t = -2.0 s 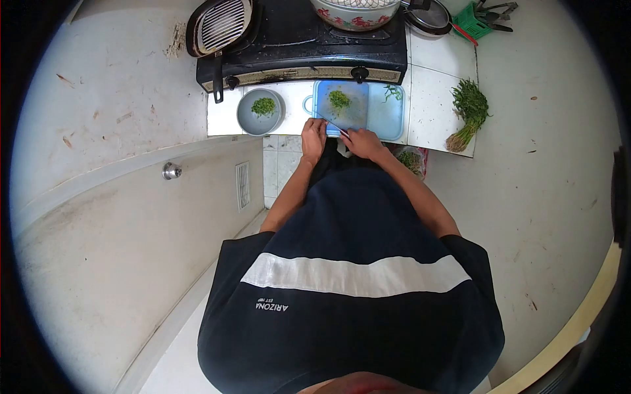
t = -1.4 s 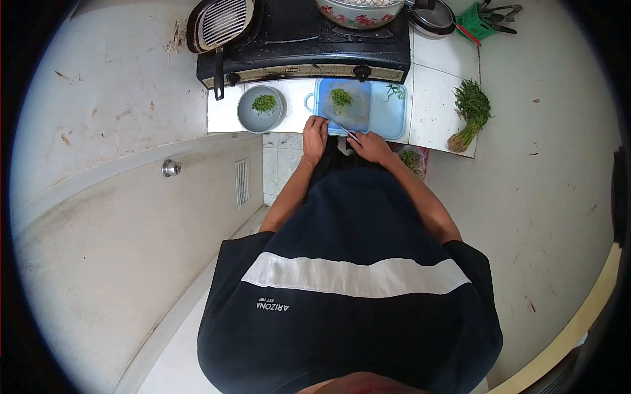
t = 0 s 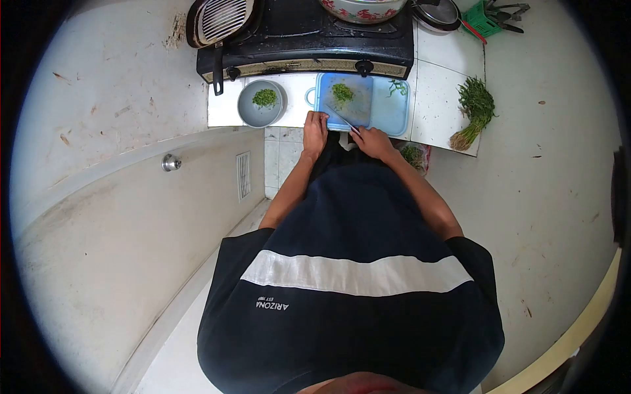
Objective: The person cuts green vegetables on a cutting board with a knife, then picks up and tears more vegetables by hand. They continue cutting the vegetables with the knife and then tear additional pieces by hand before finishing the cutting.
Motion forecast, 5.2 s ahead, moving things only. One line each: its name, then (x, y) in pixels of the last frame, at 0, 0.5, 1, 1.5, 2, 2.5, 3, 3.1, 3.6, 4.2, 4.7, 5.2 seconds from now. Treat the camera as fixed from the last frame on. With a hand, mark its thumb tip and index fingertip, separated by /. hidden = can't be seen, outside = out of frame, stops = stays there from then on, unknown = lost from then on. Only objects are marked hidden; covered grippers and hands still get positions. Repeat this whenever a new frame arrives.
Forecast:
kitchen knife with dark red handle: (346, 121) (344, 123) (344, 124) (343, 125) (341, 123) (341, 127) (343, 119) (342, 120) (344, 110) (347, 119) (363, 134) (375, 151)
left hand: (326, 116)/(325, 115) (325, 117)/(327, 114) (327, 124)/(329, 116) (326, 131)/(329, 118) (325, 133)/(328, 117) (329, 138)/(327, 118) (331, 130)/(322, 109) (329, 130)/(319, 110) (311, 122)/(309, 108) (325, 108)/(334, 91) (363, 101)/(375, 92) (388, 108)/(395, 92)
right hand: (351, 134)/(360, 133) (348, 136)/(356, 135) (351, 137)/(360, 137) (349, 139)/(359, 138) (346, 135)/(356, 134) (348, 139)/(357, 137) (347, 132)/(357, 133) (348, 135)/(358, 135) (348, 123)/(358, 125) (347, 134)/(356, 135) (356, 150)/(362, 155) (366, 162)/(368, 168)

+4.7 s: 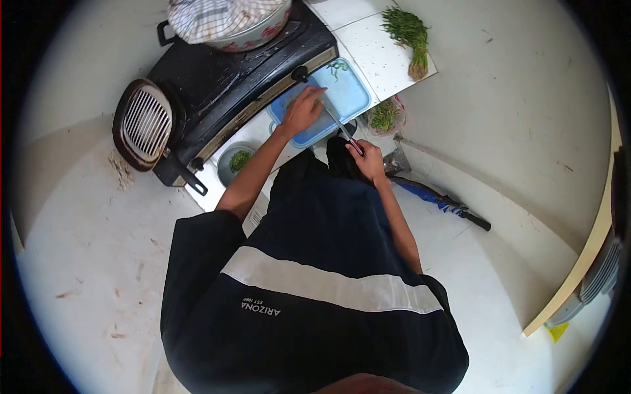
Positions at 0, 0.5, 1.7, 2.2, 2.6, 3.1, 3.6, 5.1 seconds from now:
kitchen knife with dark red handle: (343, 129) (362, 134) (365, 125) (370, 121) (380, 122) (378, 121) (380, 125) (384, 126)
small bunch of thin green vegetable sprigs: (337, 67) (337, 67) (340, 71) (342, 71) (345, 79) (349, 98) (351, 100) hidden
left hand: (321, 103)/(325, 88) (343, 91)/(338, 74) (345, 94)/(343, 75) (343, 84)/(345, 69) (341, 87)/(346, 78) (342, 100)/(347, 91) (347, 100)/(348, 97) (353, 103)/(353, 98)
right hand: (348, 146)/(355, 146) (363, 149)/(367, 151) (367, 140)/(370, 141) (371, 136)/(375, 137) (379, 128)/(382, 131) (377, 128)/(381, 130) (377, 131)/(381, 134) (381, 133)/(384, 134)

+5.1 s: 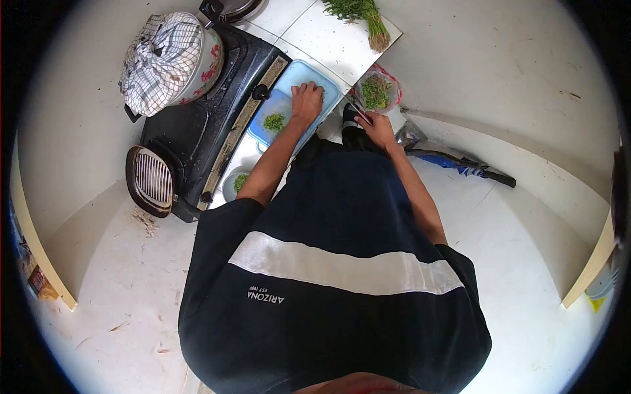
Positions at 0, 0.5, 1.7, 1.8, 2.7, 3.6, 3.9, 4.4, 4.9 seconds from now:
kitchen knife with dark red handle: (359, 111) (359, 108) (317, 55) (313, 51) (305, 60) (290, 56) (274, 56) (265, 57) (269, 58)
small bunch of thin green vegetable sprigs: hidden (320, 87) (306, 93) (303, 90) (286, 102) (277, 106) (263, 110) (272, 105) (281, 106)
left hand: (321, 99)/(320, 94) (319, 97)/(316, 93) (307, 95)/(308, 96) (304, 94)/(303, 91) (290, 103)/(282, 89) (280, 116)/(276, 101) (262, 113)/(260, 101) (274, 109)/(277, 106) (279, 112)/(280, 109)
right hand: (357, 119)/(362, 118) (357, 116)/(363, 116) (309, 90)/(318, 87) (305, 87)/(314, 83) (290, 99)/(305, 90) (280, 102)/(294, 90) (271, 100)/(285, 88) (270, 101)/(281, 89) (279, 96)/(286, 85)

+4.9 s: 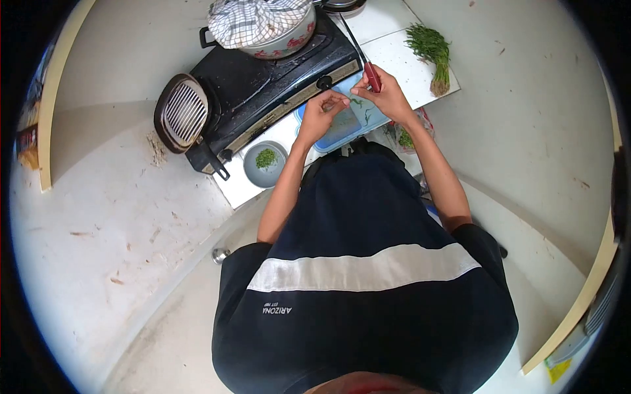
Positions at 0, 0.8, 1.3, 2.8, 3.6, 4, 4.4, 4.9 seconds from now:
kitchen knife with dark red handle: (362, 55) (372, 129) (353, 136) (336, 132) stops
small bunch of thin green vegetable sprigs: (350, 99) (326, 147) (324, 135) stops
left hand: (346, 103)/(347, 102) (326, 149)/(325, 147) (324, 140)/(320, 137) stops
right hand: (354, 90)/(365, 84) (369, 133)/(376, 136) (363, 145)/(370, 142) (350, 139)/(357, 133) (349, 141)/(359, 138) stops

